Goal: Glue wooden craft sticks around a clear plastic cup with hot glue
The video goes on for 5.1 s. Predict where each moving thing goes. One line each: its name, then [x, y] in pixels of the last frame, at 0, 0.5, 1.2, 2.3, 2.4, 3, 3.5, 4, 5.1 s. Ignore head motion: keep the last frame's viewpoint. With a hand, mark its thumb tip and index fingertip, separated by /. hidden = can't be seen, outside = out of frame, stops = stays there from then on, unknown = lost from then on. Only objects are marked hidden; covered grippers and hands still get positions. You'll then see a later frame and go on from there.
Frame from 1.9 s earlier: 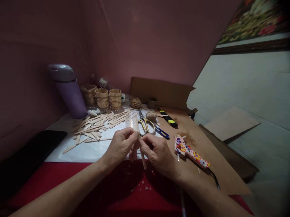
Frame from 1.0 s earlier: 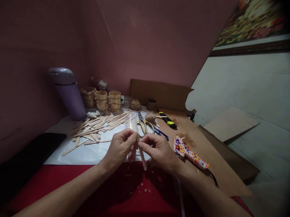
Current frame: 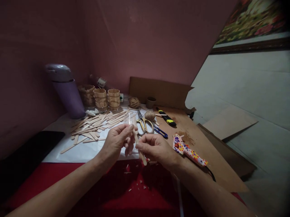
clear plastic cup with craft sticks glued on: [130, 124] [131, 126] [131, 127] [132, 122] [132, 122] [136, 129] [139, 129] [142, 132] [144, 135]
wooden craft stick: [139, 148] [135, 138] [138, 132] [156, 119] [156, 120] [157, 121] [156, 125] [156, 131] [151, 134]
left hand: [136, 126]/[136, 133] [127, 118]/[127, 123] [130, 119]/[130, 127] [125, 117]/[132, 115] [125, 119]/[132, 116] [132, 123]/[140, 126] [135, 123]/[144, 127] [143, 135]/[144, 126] [144, 135]/[148, 131]
right hand: [135, 143]/[140, 150] [138, 149]/[143, 152] [139, 137]/[142, 141] [150, 125]/[155, 115] [151, 126]/[159, 111] [156, 124]/[163, 108] [156, 127]/[160, 107] [160, 121]/[163, 116] [157, 121]/[158, 117]

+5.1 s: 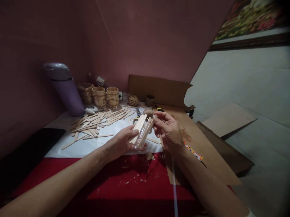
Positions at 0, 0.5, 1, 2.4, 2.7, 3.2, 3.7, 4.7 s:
clear plastic cup with craft sticks glued on: [141, 131] [142, 133] [141, 134] [139, 130] [133, 126] stops
wooden craft stick: [147, 131] [147, 135] [145, 137] [142, 132] [137, 126] [135, 126] [135, 125] hidden
left hand: [141, 132]/[145, 128] [143, 134]/[147, 128] [145, 137]/[143, 128] [140, 131]/[145, 127] [136, 127]/[140, 124] [135, 124]/[137, 125] [135, 125]/[138, 123] [134, 121]/[138, 121]
right hand: [153, 118]/[155, 114] [151, 119]/[153, 116] [148, 121]/[149, 118] [149, 120]/[146, 114] [142, 136]/[137, 131] [137, 142]/[133, 135] [137, 140]/[132, 138] [149, 137]/[144, 132]

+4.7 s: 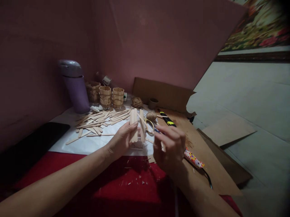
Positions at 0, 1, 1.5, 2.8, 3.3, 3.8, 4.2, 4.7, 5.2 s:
clear plastic cup with craft sticks glued on: [137, 127] [146, 139] [147, 140] [146, 140] [139, 130] [136, 127] stops
wooden craft stick: hidden [152, 138] [152, 139] [151, 142] [143, 129] [140, 126] stops
left hand: [141, 122]/[143, 122] [150, 131]/[154, 138] [151, 133]/[156, 139] [150, 139]/[150, 132] [141, 127]/[146, 129] [140, 125]/[143, 125] [140, 123]/[142, 125] [138, 123]/[139, 121] [139, 123]/[137, 124]
right hand: [155, 138]/[152, 133] [159, 119]/[158, 121] [158, 121]/[156, 122] [156, 122]/[154, 123] [154, 123]/[151, 122] [142, 141]/[140, 133] [141, 143]/[138, 135] [144, 141]/[142, 134] [141, 142]/[138, 137]

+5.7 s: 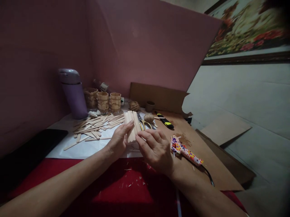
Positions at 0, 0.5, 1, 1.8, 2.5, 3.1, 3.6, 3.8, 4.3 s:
clear plastic cup with craft sticks glued on: [132, 127] [111, 116] [118, 116] [124, 122] [137, 132] [138, 132] [136, 131] stops
wooden craft stick: [136, 125] [143, 148] hidden hidden hidden hidden hidden hidden hidden
floral hot glue gun: [183, 150] [183, 150] [186, 147] [190, 142] [189, 127] [164, 141] [163, 134] [161, 132] [158, 128]
left hand: [137, 121]/[136, 124] [117, 110]/[113, 112] [119, 111]/[121, 109] [127, 116]/[128, 115] [138, 125]/[142, 127] [139, 125]/[146, 130] [135, 126]/[144, 129] [134, 125]/[144, 129] [134, 124]/[143, 128]
right hand: [139, 142]/[135, 138] [144, 134]/[140, 130] [157, 128]/[160, 132] [187, 143]/[185, 144] [188, 137]/[186, 152] [160, 149]/[172, 165] [157, 144]/[175, 164] [157, 143]/[175, 164] [153, 138]/[173, 161]

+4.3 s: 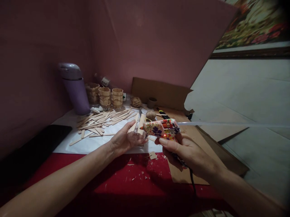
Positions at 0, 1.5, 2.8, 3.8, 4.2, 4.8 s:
floral hot glue gun: [164, 130] [165, 136] [162, 138] stops
left hand: [137, 122]/[146, 126] [140, 123]/[146, 124] [141, 124]/[147, 125] stops
right hand: [157, 138]/[176, 161] [157, 146]/[177, 167] [155, 146]/[171, 161] [156, 146]/[172, 161] [156, 146]/[174, 163] [156, 146]/[173, 160]

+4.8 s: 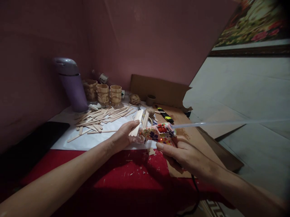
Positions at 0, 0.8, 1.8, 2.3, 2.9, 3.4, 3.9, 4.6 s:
floral hot glue gun: [161, 134] [162, 131] [163, 129] [164, 127] [165, 124] stops
left hand: [141, 121]/[146, 124] [142, 122]/[146, 125] [144, 123]/[146, 126] [145, 124]/[147, 125] [146, 124]/[147, 125] stops
right hand: [154, 141]/[170, 155] [155, 139]/[171, 154] [156, 137]/[171, 154] [159, 135]/[173, 152] [160, 132]/[174, 149] [161, 129]/[175, 148] [161, 128]/[175, 147] [160, 128]/[173, 146]

